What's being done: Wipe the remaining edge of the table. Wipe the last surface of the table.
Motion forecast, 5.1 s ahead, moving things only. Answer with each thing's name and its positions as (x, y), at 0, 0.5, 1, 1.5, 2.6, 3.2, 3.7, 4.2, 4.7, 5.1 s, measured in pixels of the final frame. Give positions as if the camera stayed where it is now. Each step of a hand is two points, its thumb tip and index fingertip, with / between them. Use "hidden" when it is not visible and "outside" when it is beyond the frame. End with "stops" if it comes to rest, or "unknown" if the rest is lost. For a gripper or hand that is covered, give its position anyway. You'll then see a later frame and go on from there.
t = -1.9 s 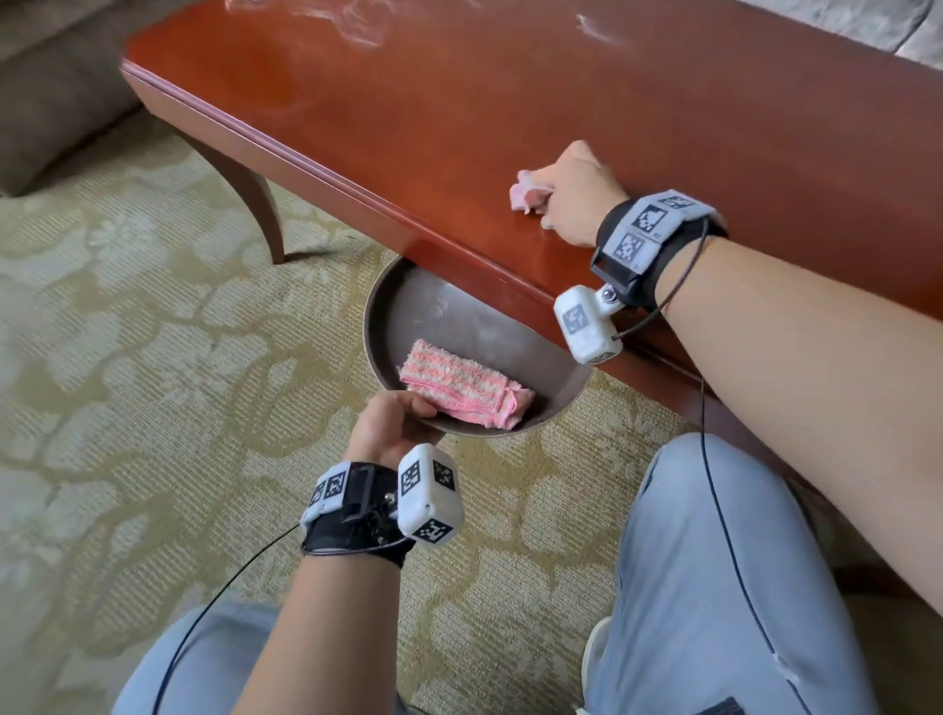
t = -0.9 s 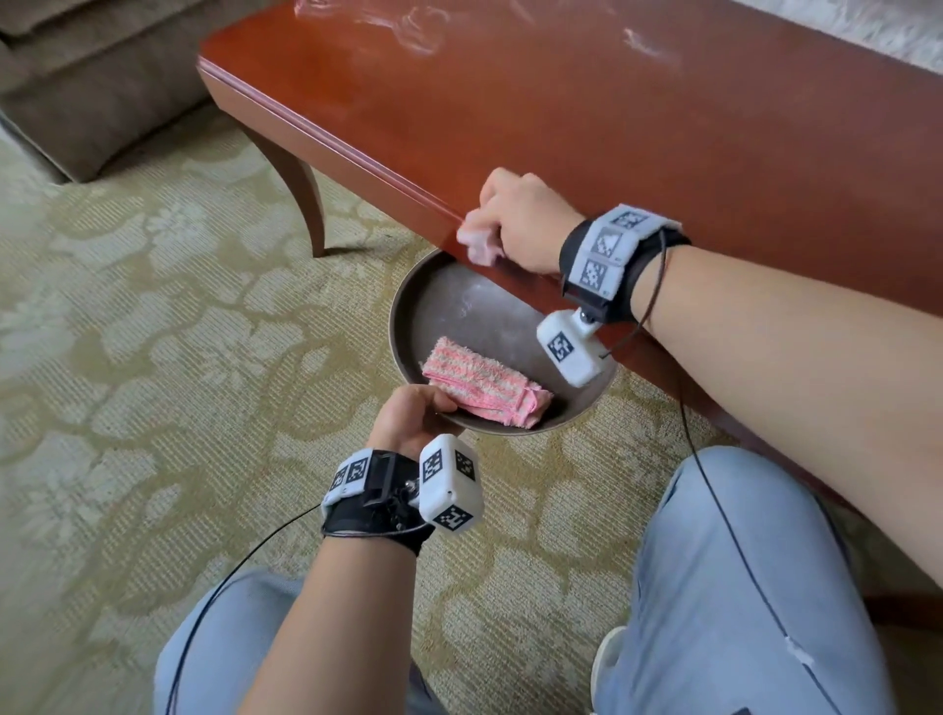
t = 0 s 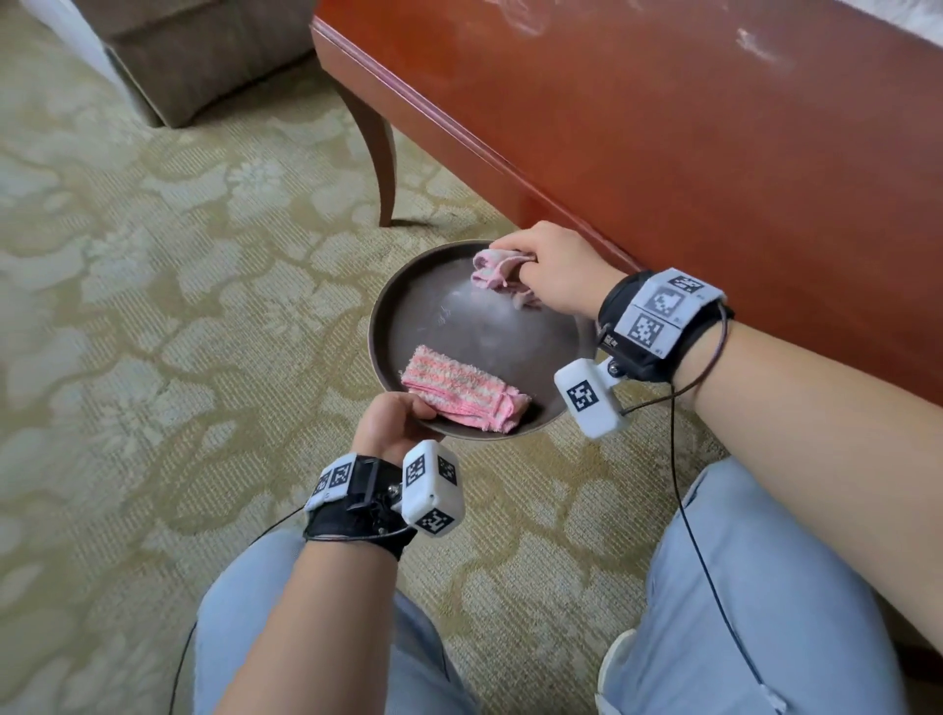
round dark gray plate: (479, 339) (370, 265) hidden hidden outside outside outside outside outside outside
folded pink striped towel: (464, 391) (345, 359) hidden hidden outside outside outside outside outside outside
crumpled pale pink cloth: (500, 271) (415, 87) hidden hidden outside outside outside outside outside outside
left hand: (427, 425)/(413, 403) (274, 426)/(244, 399) unknown
right hand: (529, 262)/(493, 249) (428, 76)/(401, 74) unknown

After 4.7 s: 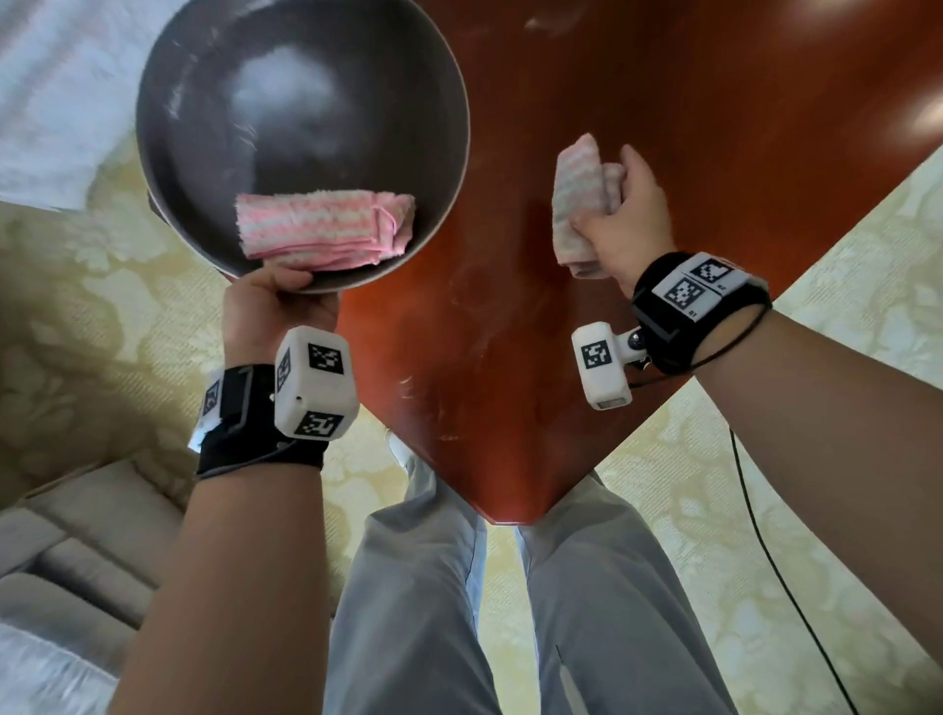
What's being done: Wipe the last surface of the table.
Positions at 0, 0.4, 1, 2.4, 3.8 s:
round dark gray plate: (304, 127) (297, 67) (310, 78) (257, 103) (159, 192)
folded pink striped towel: (324, 230) (329, 171) (342, 178) (297, 211) (225, 276)
crumpled pale pink cloth: (582, 205) (562, 153) (547, 122) (443, 300) (410, 287)
left hand: (313, 288)/(311, 230) (328, 226)/(307, 187) (340, 228)/(309, 205) (288, 264)/(265, 229) (240, 335)/(207, 318)
right hand: (575, 215)/(626, 149) (574, 164)/(568, 134) (586, 148)/(555, 110) (489, 312)/(442, 294) (454, 298)/(407, 291)

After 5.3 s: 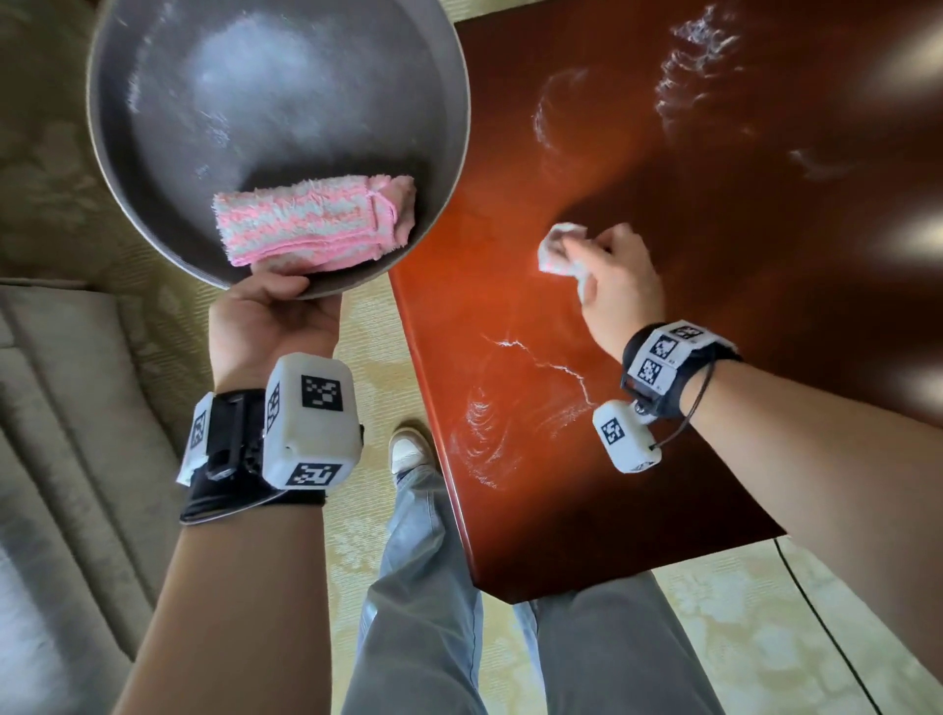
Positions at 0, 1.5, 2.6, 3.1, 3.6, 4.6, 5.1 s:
round dark gray plate: (278, 112) (386, 144) (747, 98) (614, 159) (653, 222) (737, 193) (726, 192)
folded pink striped towel: (314, 224) (397, 259) (669, 207) (536, 240) (567, 286) (649, 263) (641, 265)
crumpled pale pink cloth: (561, 251) (664, 275) (774, 352) (664, 361) (572, 361) (693, 339) (740, 356)
left hand: (307, 292)/(274, 272) (381, 329)/(350, 297) (633, 263)/(635, 185) (493, 272)/(515, 201) (512, 308)/(553, 256) (590, 286)/(645, 252) (582, 292)/(630, 255)
right hand: (604, 280)/(570, 247) (684, 313)/(668, 269) (752, 398)/(775, 349) (650, 406)/(665, 361) (581, 391)/(586, 356) (690, 360)/(689, 335) (736, 389)/(743, 352)

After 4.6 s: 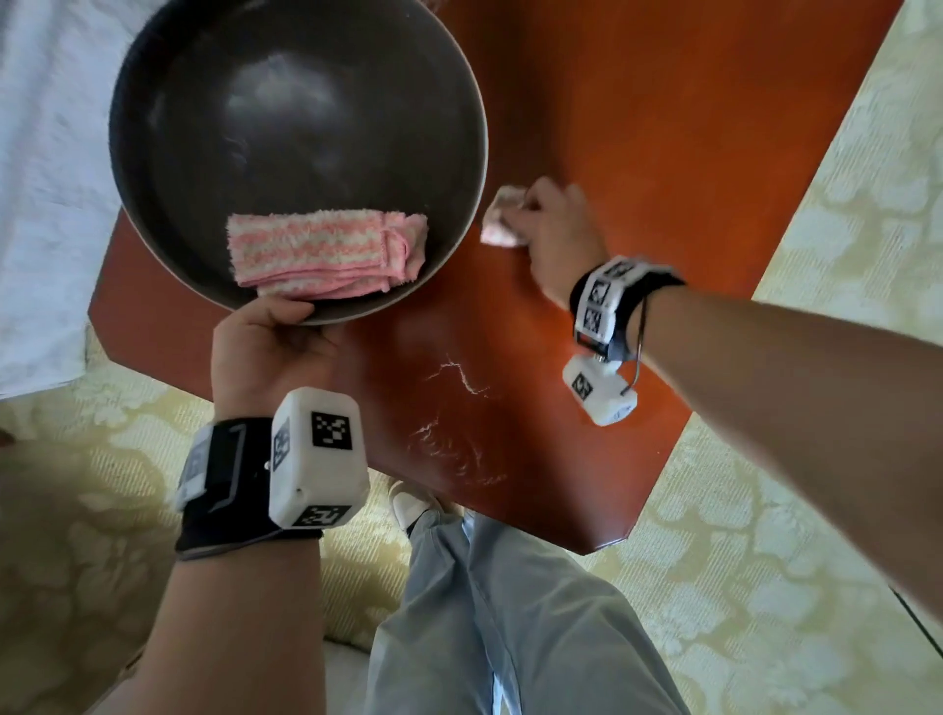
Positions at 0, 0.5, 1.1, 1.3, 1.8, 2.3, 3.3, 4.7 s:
round dark gray plate: (299, 143) (284, 157) (291, 135) (298, 140) (485, 262) (598, 360) (403, 247) (392, 188)
folded pink striped towel: (326, 254) (316, 265) (305, 247) (293, 251) (425, 347) (522, 418) (360, 328) (357, 281)
crumpled pale pink cloth: (504, 217) (544, 189) (471, 271) (438, 325) (601, 443) (645, 524) (483, 420) (541, 338)
left hand: (315, 315)/(305, 255) (310, 329)/(293, 274) (286, 308)/(270, 247) (268, 298)/(252, 265) (374, 392)/(401, 323) (482, 486)/(505, 374) (306, 378)/(342, 288) (311, 324)/(326, 254)
right hand: (521, 233)/(500, 217) (574, 213)/(541, 184) (501, 288)/(466, 258) (464, 347)/(431, 314) (597, 477)/(617, 436) (636, 550)/(660, 518) (457, 465)/(487, 412) (534, 386)/(555, 335)

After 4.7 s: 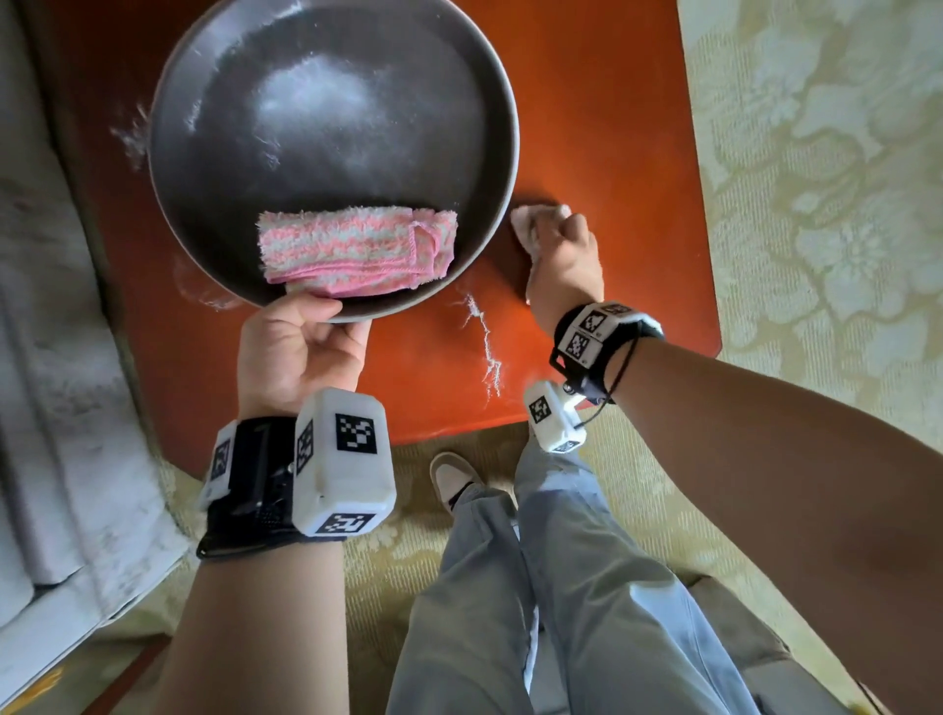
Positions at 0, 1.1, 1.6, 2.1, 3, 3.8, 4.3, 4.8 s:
round dark gray plate: (334, 147) (350, 68) (256, 145) (224, 173) (196, 274) (216, 251) (211, 171) (223, 143)
folded pink striped towel: (357, 251) (382, 182) (310, 237) (287, 267) (270, 346) (288, 329) (278, 252) (279, 240)
crumpled pale pink cloth: (535, 226) (498, 250) (473, 211) (455, 254) (425, 239) (453, 209) (464, 77) (446, 207)
left hand: (343, 310)/(317, 247) (376, 246)/(353, 203) (319, 298)/(286, 266) (298, 326)/(261, 299) (291, 406)/(245, 375) (306, 389)/(263, 358) (294, 314)/(253, 278) (290, 298)/(252, 266)
right hand: (557, 269)/(545, 216) (518, 259)/(493, 249) (515, 236)/(475, 198) (499, 263)/(452, 253) (463, 234)/(422, 235) (489, 207)/(449, 206) (507, 91)/(460, 71) (488, 211)/(436, 202)

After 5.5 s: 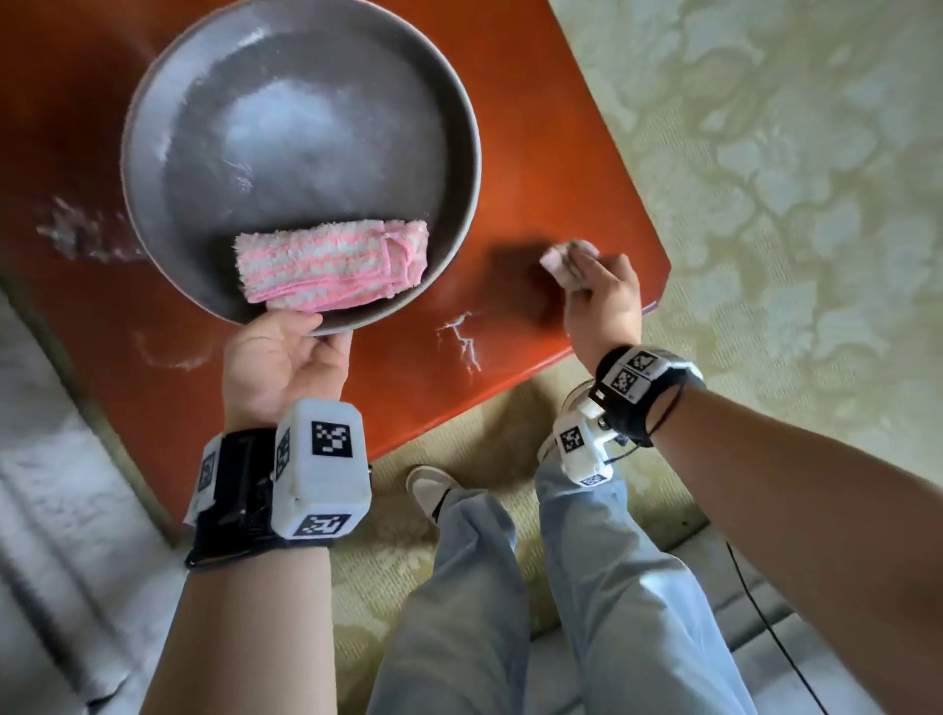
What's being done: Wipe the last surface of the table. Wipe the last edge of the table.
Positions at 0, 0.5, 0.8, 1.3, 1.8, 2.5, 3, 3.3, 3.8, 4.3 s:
round dark gray plate: (302, 162) (290, 201) (232, 230) (197, 260) (179, 291) (252, 404) (427, 569) (516, 582) (528, 525) (504, 488)
folded pink striped towel: (332, 264) (318, 291) (276, 319) (265, 340) (268, 349) (343, 441) (504, 584) (577, 592) (573, 534) (540, 504)
crumpled pale pink cloth: (567, 264) (509, 285) (444, 318) (440, 230) (430, 348) (431, 339) (508, 348) (545, 384) (504, 375) (458, 349)
left hand: (322, 319)/(302, 263) (308, 342)/(288, 285) (272, 374)/(242, 316) (281, 392)/(232, 366) (301, 398)/(258, 383) (384, 487)/(338, 466) (547, 630)/(490, 599) (610, 625)/(572, 616) (600, 559)/(584, 560) (557, 533)/(545, 542)
right hand: (586, 288)/(571, 251) (534, 319)/(514, 272) (480, 347)/(444, 306) (483, 241)/(441, 226) (469, 336)/(425, 346) (461, 324)/(426, 343) (494, 337)/(500, 341) (520, 374)/(542, 392) (490, 371)/(492, 387) (440, 344)/(451, 362)

